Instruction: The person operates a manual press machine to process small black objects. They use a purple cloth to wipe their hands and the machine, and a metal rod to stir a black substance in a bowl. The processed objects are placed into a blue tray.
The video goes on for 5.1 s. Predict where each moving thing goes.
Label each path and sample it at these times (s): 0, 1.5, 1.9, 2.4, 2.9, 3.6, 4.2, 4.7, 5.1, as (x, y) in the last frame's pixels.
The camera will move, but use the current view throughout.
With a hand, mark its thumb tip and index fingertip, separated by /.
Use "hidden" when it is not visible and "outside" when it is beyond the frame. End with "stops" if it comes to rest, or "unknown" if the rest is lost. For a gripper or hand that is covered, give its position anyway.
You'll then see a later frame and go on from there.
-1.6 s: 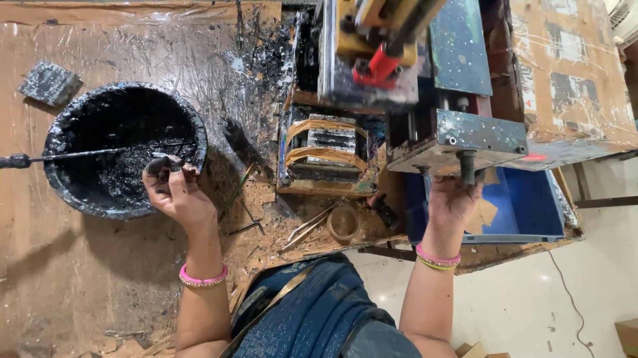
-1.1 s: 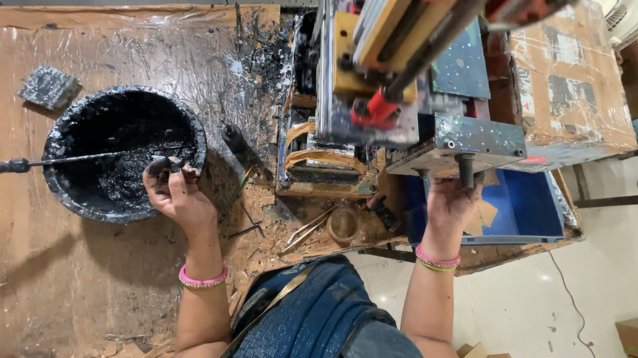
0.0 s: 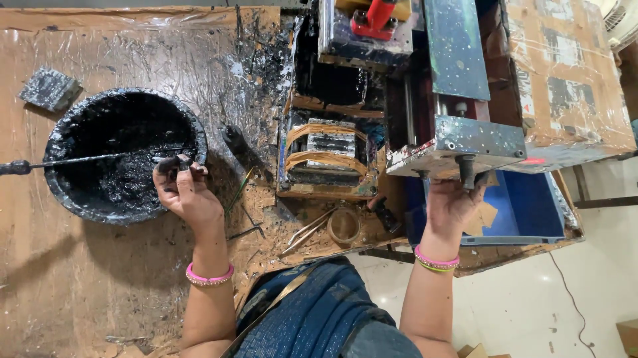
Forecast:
left hand: (182, 168)/(173, 165) (200, 156)/(190, 151) (202, 157)/(193, 152) (196, 155)/(185, 149) (300, 36)/(300, 37) (318, 51)/(320, 45) (312, 54)/(314, 54) (315, 58)/(317, 40) (317, 53)/(315, 43)
right hand: (486, 174)/(476, 155) (493, 176)/(483, 158) (488, 177)/(482, 161) (493, 176)/(478, 157) (321, 113)/(330, 108) (332, 115)/(336, 87) (313, 144)/(319, 120) (311, 147)/(313, 129) (311, 146)/(312, 127)

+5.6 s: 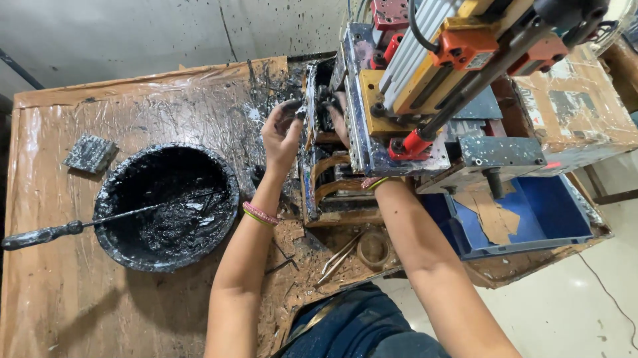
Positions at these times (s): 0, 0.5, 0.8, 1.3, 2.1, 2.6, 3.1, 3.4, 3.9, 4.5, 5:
left hand: (300, 119)/(295, 101) (299, 128)/(297, 115) (303, 128)/(297, 112) (231, 138)/(220, 129) (215, 185)/(204, 182) (260, 180)/(234, 173) (272, 178)/(237, 177) (272, 180)/(240, 178) (273, 184)/(242, 178) (268, 187)/(238, 181) (267, 208)/(232, 199)
right hand: (331, 111)/(335, 98) (335, 107)/(346, 106) (326, 112)/(342, 111) (473, 204)/(462, 191) (440, 192)/(436, 188) (406, 204)/(404, 198) (429, 207)/(429, 201) (428, 208)/(429, 202) (434, 205)/(435, 200) (472, 195)/(471, 189) (498, 182)/(489, 170)

